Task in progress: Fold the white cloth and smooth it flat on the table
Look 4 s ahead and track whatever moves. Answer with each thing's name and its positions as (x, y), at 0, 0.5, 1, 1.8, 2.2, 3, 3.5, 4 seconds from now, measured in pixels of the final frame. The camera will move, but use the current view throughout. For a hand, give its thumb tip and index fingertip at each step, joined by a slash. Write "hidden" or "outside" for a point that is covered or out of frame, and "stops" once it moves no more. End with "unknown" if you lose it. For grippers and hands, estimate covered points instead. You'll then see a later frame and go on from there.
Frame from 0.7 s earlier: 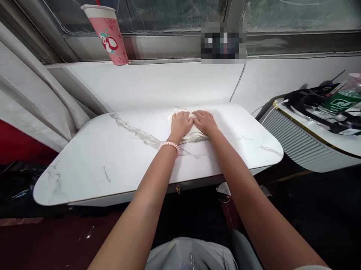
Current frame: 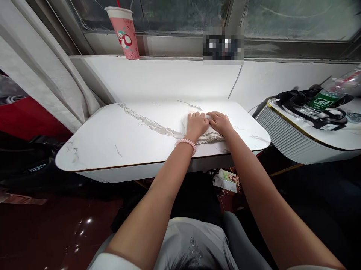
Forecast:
white cloth: (206, 129) (206, 117) (204, 110) (196, 124) (182, 125) (170, 109) (164, 115) (143, 130)
left hand: (206, 119)/(204, 117) (205, 107)/(204, 105) (202, 100)/(202, 99) (194, 113)/(194, 111) (177, 114)/(180, 113) (163, 100)/(166, 98) (157, 108)/(161, 105) (136, 119)/(142, 116)
right hand: (209, 119)/(205, 115) (209, 108)/(206, 105) (205, 100)/(203, 98) (198, 115)/(195, 112) (182, 115)/(182, 113) (170, 100)/(169, 99) (165, 108)/(164, 107) (144, 119)/(145, 118)

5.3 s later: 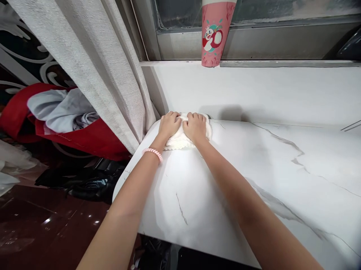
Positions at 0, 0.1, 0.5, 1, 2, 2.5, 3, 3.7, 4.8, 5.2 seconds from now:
white cloth: (183, 133) (181, 138) (177, 193) (218, 160) (355, 234) (338, 167) (326, 228) (237, 152) (145, 190) (186, 146)
left hand: (178, 118)/(182, 117) (175, 123)/(179, 122) (174, 174)/(176, 158) (219, 144)/(219, 138) outside/(333, 185) (358, 158)/(340, 144) (333, 218)/(319, 187) (240, 142)/(241, 133) (145, 179)/(153, 159) (188, 138)/(189, 129)
right hand: (187, 121)/(186, 120) (184, 126)/(183, 124) (179, 180)/(174, 164) (224, 149)/(217, 138) outside/(343, 195) (351, 152)/(337, 144) (334, 207)/(314, 181) (247, 140)/(241, 135) (147, 173)/(149, 161) (191, 136)/(190, 130)

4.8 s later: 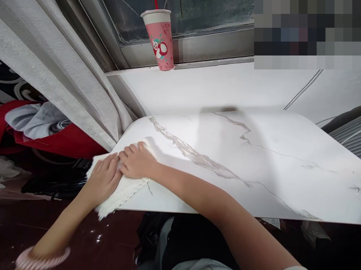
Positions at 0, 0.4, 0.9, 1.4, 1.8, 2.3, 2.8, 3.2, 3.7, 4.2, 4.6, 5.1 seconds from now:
white cloth: (120, 178) (158, 140) (225, 133) (282, 140) (241, 135) (143, 146) (184, 126) (250, 122) (280, 125) (207, 121) (135, 144) (183, 132)
left hand: (119, 169)/(126, 153) (158, 133)/(161, 125) (225, 126)/(224, 117) (287, 136)/(282, 125) (246, 129)/(246, 121) (141, 137)/(146, 128) (181, 119)/(181, 116) (250, 116)/(246, 110) (276, 118)/(274, 113) (200, 116)/(204, 112) (127, 136)/(134, 133) (180, 126)/(179, 119)
right hand: (119, 164)/(122, 155) (160, 130)/(160, 126) (226, 123)/(222, 117) (287, 131)/(280, 124) (248, 125)/(244, 122) (146, 133)/(141, 129) (188, 115)/(184, 114) (259, 112)/(253, 109) (289, 114)/(284, 111) (219, 112)/(216, 111) (142, 133)/(147, 128) (188, 123)/(185, 119)

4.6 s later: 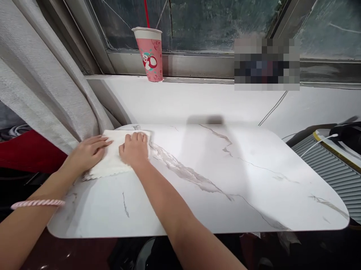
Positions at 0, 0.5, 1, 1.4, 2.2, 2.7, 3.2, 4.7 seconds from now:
white cloth: (114, 154) (169, 143) (248, 148) (207, 147) (187, 176) (271, 175) (175, 184) (210, 141)
left hand: (105, 146)/(114, 142) (166, 137)/(166, 129) (246, 142)/(242, 133) (207, 143)/(207, 135) (188, 167)/(185, 152) (272, 169)/(273, 158) (172, 179)/(175, 162) (210, 136)/(210, 129)
right hand: (124, 143)/(130, 138) (174, 134)/(172, 130) (254, 140)/(249, 135) (215, 140)/(213, 136) (193, 163)/(185, 155) (283, 170)/(275, 158) (175, 176)/(176, 164) (216, 133)/(213, 129)

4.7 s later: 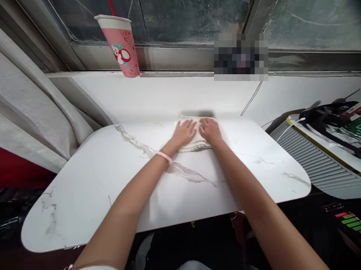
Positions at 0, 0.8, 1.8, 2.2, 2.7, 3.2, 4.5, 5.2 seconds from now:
white cloth: (196, 134) (142, 138) (218, 131) (174, 130) (140, 138) (199, 134) (135, 173) (220, 155)
left hand: (195, 130)/(195, 122) (141, 130)/(143, 125) (216, 125)/(216, 119) (170, 125)/(172, 119) (134, 132)/(136, 126) (196, 129)/(193, 122) unknown
right hand: (201, 127)/(198, 123) (148, 128)/(147, 126) (223, 124)/(219, 120) (178, 123)/(176, 121) (144, 129)/(140, 127) (201, 126)/(197, 122) (137, 155)/(133, 152) (224, 145)/(218, 139)

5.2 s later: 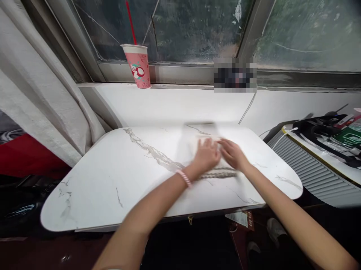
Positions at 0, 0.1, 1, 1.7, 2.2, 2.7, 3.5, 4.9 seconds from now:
white cloth: (218, 158) (236, 164) (105, 214) (190, 155) (236, 155) (147, 153) (199, 135) (146, 141)
left hand: (219, 152)/(215, 142) (237, 158)/(234, 147) (107, 202)/(117, 180) (191, 148)/(189, 140) (238, 149)/(236, 141) (148, 147)/(150, 139) (198, 129)/(197, 124) (144, 136)/(147, 131)
right hand: (221, 149)/(216, 143) (239, 155)/(235, 148) (111, 195)/(117, 178) (194, 147)/(190, 141) (240, 146)/(236, 140) (152, 143)/(151, 140) (201, 127)/(197, 125) (150, 132)/(149, 131)

